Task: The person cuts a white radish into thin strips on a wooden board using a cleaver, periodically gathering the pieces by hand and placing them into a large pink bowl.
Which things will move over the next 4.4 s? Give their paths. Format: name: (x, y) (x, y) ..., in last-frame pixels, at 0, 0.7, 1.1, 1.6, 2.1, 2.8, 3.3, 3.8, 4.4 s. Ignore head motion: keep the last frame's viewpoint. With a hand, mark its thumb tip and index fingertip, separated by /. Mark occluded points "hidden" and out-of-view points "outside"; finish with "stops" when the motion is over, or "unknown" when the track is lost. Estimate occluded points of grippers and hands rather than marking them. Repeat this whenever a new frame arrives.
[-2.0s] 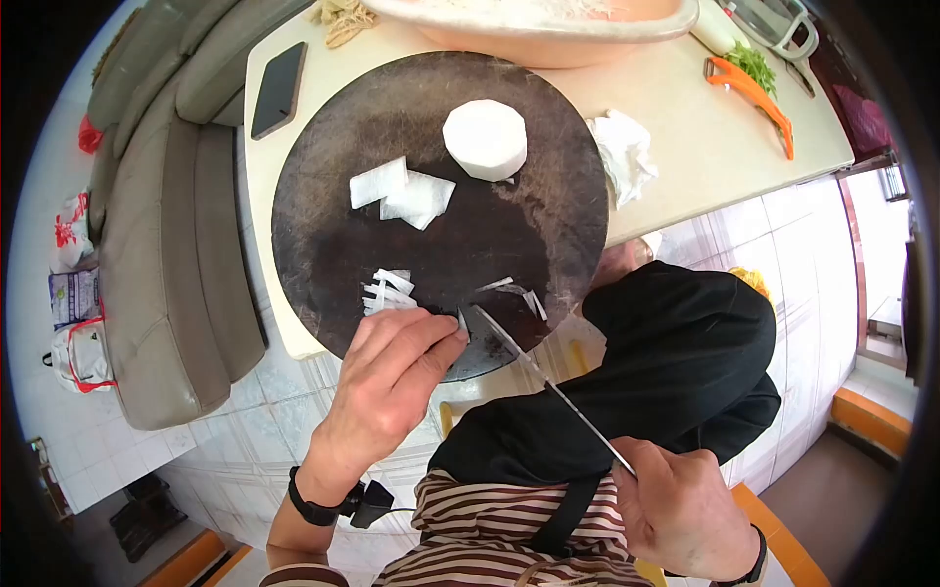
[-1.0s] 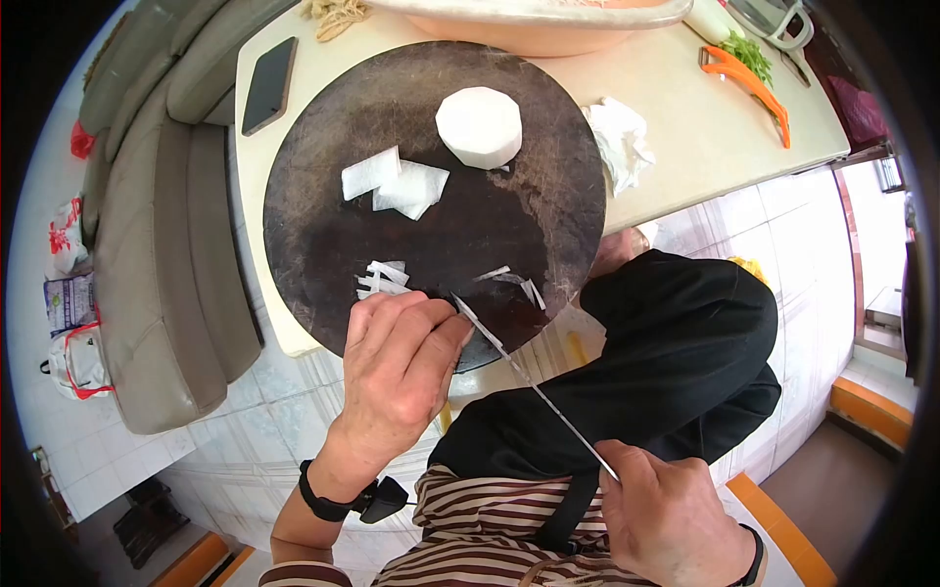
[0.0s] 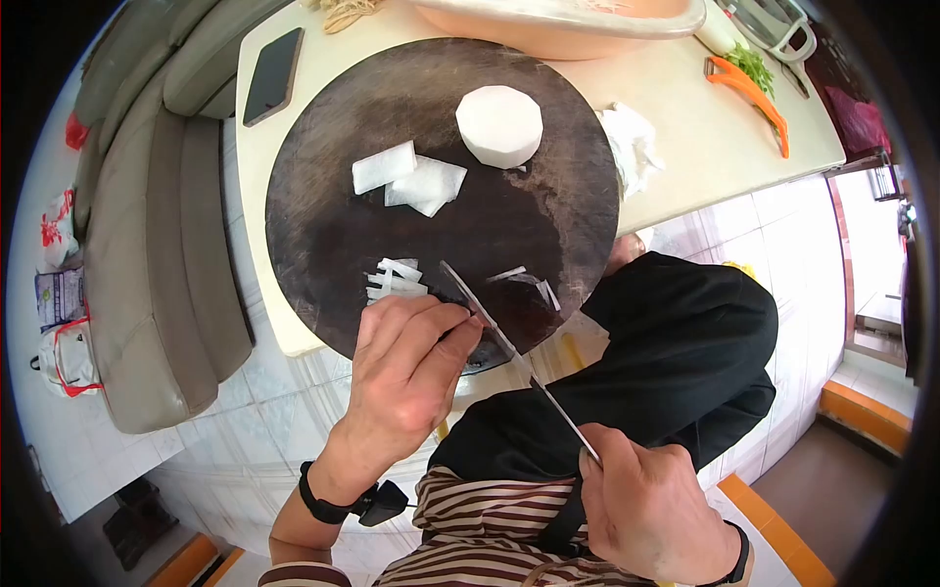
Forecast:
steel cleaver: (514, 354) (518, 322) (534, 350) (535, 364) (517, 334) (524, 342) (543, 314) (550, 333) (550, 333)
small radish piece: hidden hidden hidden hidden hidden hidden hidden (343, 370) (485, 349)
left hand: (462, 354)/(471, 326) (465, 345)/(471, 332) (445, 345)/(454, 330) (458, 351)/(475, 330) (461, 352)/(470, 338) (439, 340)/(444, 317) (391, 329)/(391, 307) (380, 370)/(389, 347) (464, 375)/(482, 352)
right hand: (588, 469)/(586, 442) (570, 434)/(591, 444) (589, 466)/(597, 466) (585, 475)/(592, 474) (573, 449)/(584, 446) (589, 463)/(596, 436) (596, 432)/(611, 440) (602, 443)/(615, 452) (602, 440)/(614, 447)

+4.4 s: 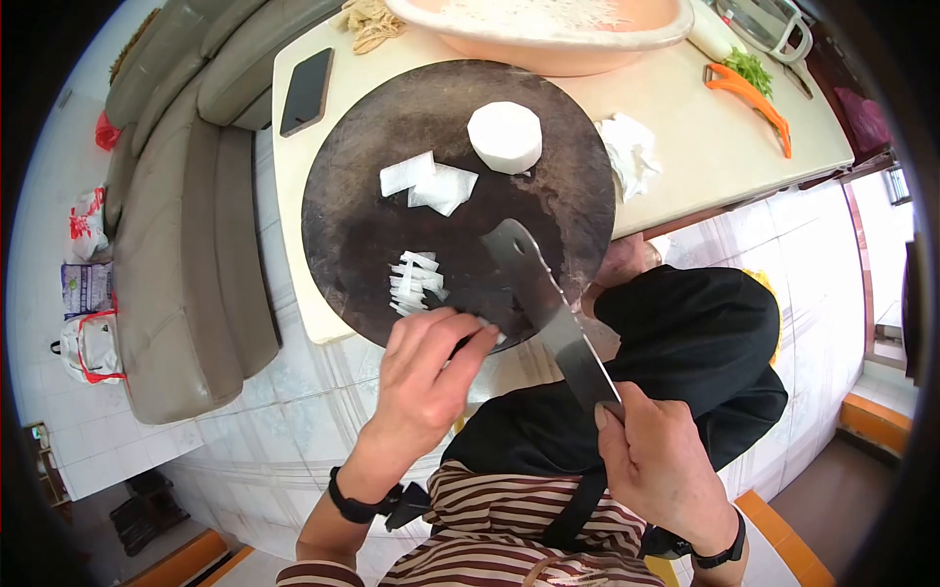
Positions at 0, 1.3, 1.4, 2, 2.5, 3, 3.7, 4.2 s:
steel cleaver: (551, 316) (491, 327) (490, 321) (533, 317) (539, 328) (536, 343) (522, 314) (515, 294)
small radish piece: (492, 332) hidden hidden (502, 320) stops
left hand: (473, 356)/(489, 333) (482, 352)/(492, 330) (478, 357)/(491, 334) (486, 352)/(502, 326) (488, 351)/(506, 320) (493, 350)/(502, 326) (495, 347)/(503, 328) (488, 351)/(505, 325)
right hand: (600, 419)/(612, 426) (588, 437)/(588, 428) (582, 421)/(580, 407) (597, 417)/(599, 406) (601, 424)/(599, 409) (599, 444)/(598, 427) (576, 425)/(583, 414) (576, 408)/(595, 400)

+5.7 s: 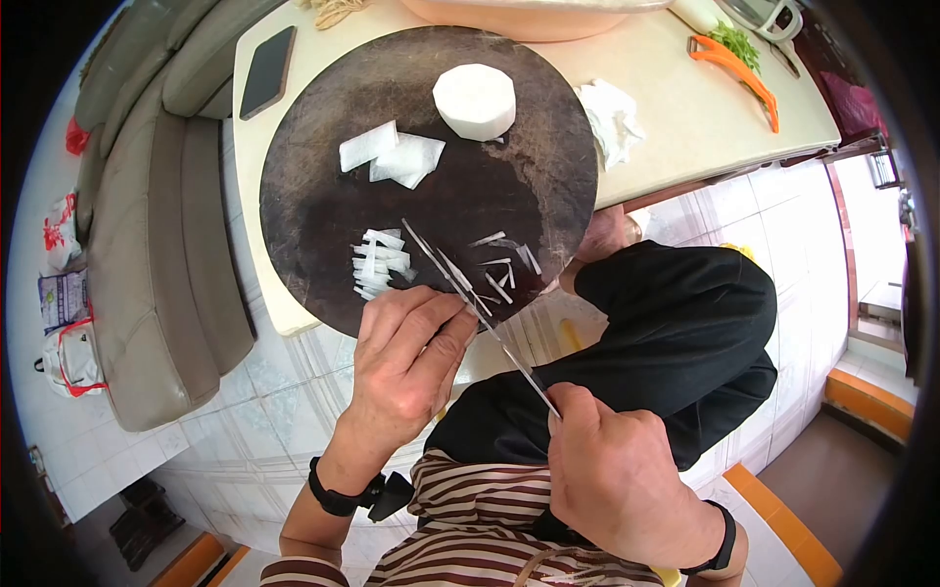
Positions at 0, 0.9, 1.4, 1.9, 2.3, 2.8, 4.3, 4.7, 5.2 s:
steel cleaver: (482, 318) (477, 258) (484, 289) (484, 313) (449, 306) (513, 214) (600, 278) (568, 302) (567, 303)
bunch of thin radish strips: (505, 264) (505, 264) (505, 264) (505, 264) (505, 264) (505, 264) (505, 264) (506, 257) (532, 254)
left hand: (461, 340)/(468, 316) (462, 341)/(473, 311) (458, 343)/(468, 315) (458, 343)/(465, 317) (453, 346)/(459, 326) (459, 298)/(467, 269) (498, 319)/(481, 245) (488, 274)/(476, 232) (493, 285)/(498, 250)
right hand: (554, 434)/(560, 405) (543, 368)/(576, 383) (555, 412)/(565, 401) (553, 428)/(556, 408) (538, 424)/(535, 400) (569, 340)/(589, 348) (637, 370)/(638, 395) (601, 395)/(606, 420) (603, 390)/(601, 412)

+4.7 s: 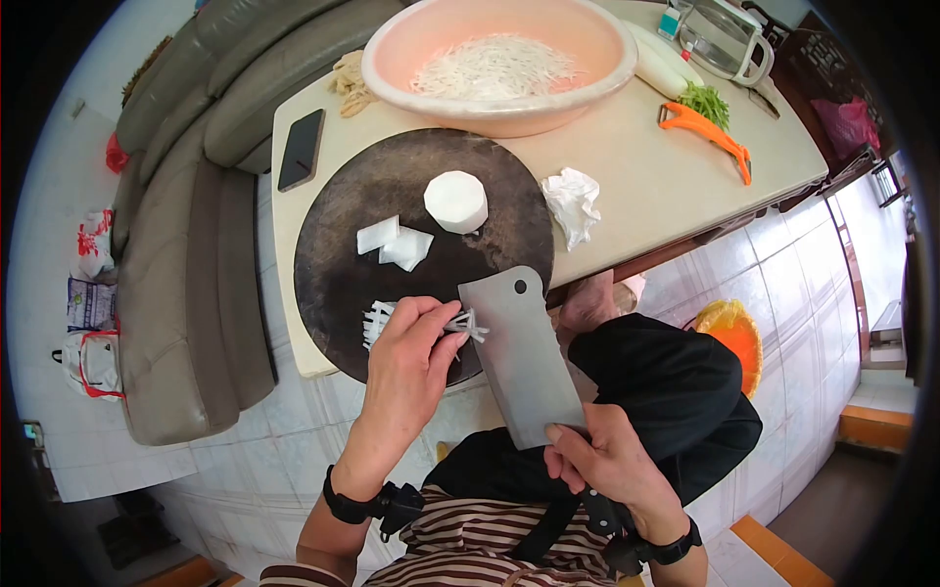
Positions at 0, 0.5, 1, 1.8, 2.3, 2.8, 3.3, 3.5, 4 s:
steel cleaver: (524, 360) (522, 360) (532, 374) (521, 379) (505, 374) (493, 373) (516, 372) (509, 398) (507, 391)
bunch of thin radish strips: (467, 324) (483, 322) (495, 340) (484, 343) (471, 334) (460, 335) (483, 337) (472, 369) (469, 357)
left hand: (462, 337)/(453, 305) (462, 345)/(464, 319) (467, 402)/(448, 347) (489, 395)/(450, 324) (483, 394)/(445, 329) (479, 395)/(433, 322) (472, 391)/(425, 325) (471, 388)/(427, 324) (474, 403)/(440, 335)
right hand: (551, 435)/(556, 456) (551, 430)/(551, 449) (562, 450)/(564, 466) (548, 451)/(550, 467) (527, 442)/(525, 462) (512, 442)/(515, 462) (537, 444)/(538, 464) (540, 469)/(544, 487) (537, 460)/(537, 479)

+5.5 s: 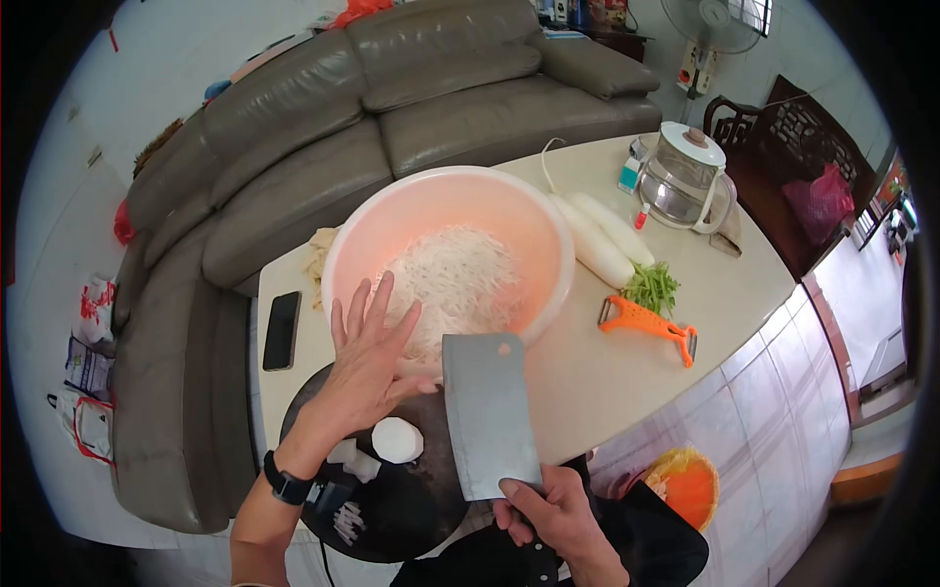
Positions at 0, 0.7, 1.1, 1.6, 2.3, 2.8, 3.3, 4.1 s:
steel cleaver: (489, 418) (511, 398) (494, 409) (519, 417) (520, 475) (509, 491) (457, 546) (426, 546)
left hand: (438, 391)/(425, 310) (418, 370)/(421, 319) (400, 357)/(440, 311) (380, 372)/(375, 365) (340, 538)/(335, 518) (390, 523)/(393, 513) (388, 533)/(381, 519) (395, 531)/(394, 516)
right hand: (506, 485)/(497, 497) (515, 465)/(504, 479) (503, 473)/(493, 482) (521, 487)/(510, 495) (507, 548)/(506, 548) (502, 549)/(501, 552) outside outside/(448, 585)

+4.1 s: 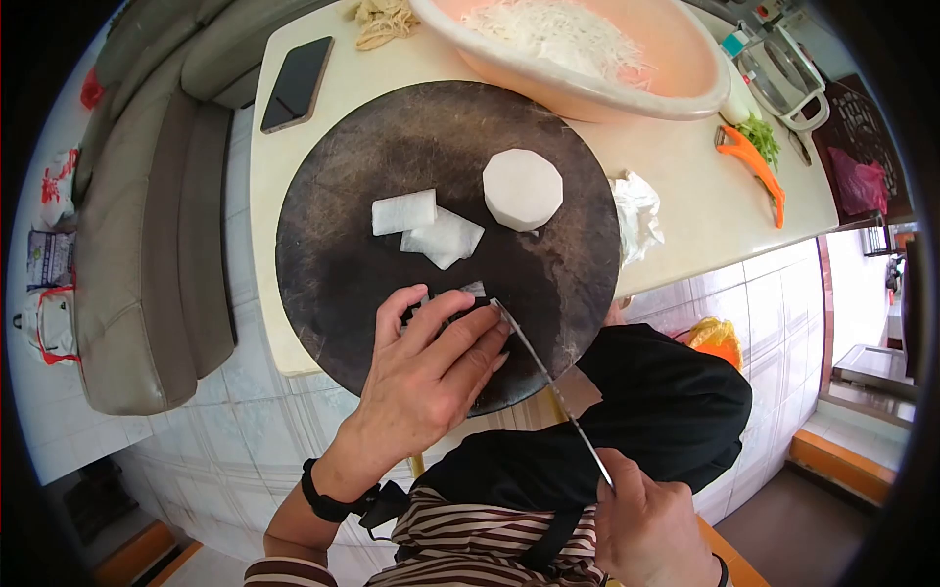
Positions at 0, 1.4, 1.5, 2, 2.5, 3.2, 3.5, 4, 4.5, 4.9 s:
steel cleaver: (551, 384) (566, 351) (571, 353) (559, 368) (534, 328) (553, 369) (575, 354) (564, 372) (566, 386) (561, 387)
tapered radish piece: (506, 308) (506, 308) (506, 308) (504, 306) (498, 316) (488, 330) (499, 315) stops
left hand: (487, 363)/(497, 333) (483, 371)/(508, 340) (486, 370)/(508, 340) (488, 370)/(505, 343) (490, 366)/(507, 342) (470, 365)/(485, 346) (489, 349)/(505, 331) (493, 349)/(510, 332) (499, 343)/(512, 330) (500, 352)/(512, 330)
right hand: (603, 491)/(598, 451) (598, 459)/(601, 432) (598, 458)/(602, 435) (601, 471)/(599, 441) (581, 440)/(583, 409) (594, 473)/(596, 465) (603, 458)/(606, 446) (603, 479)/(603, 458) (595, 487)/(594, 472) (586, 493)/(589, 462)

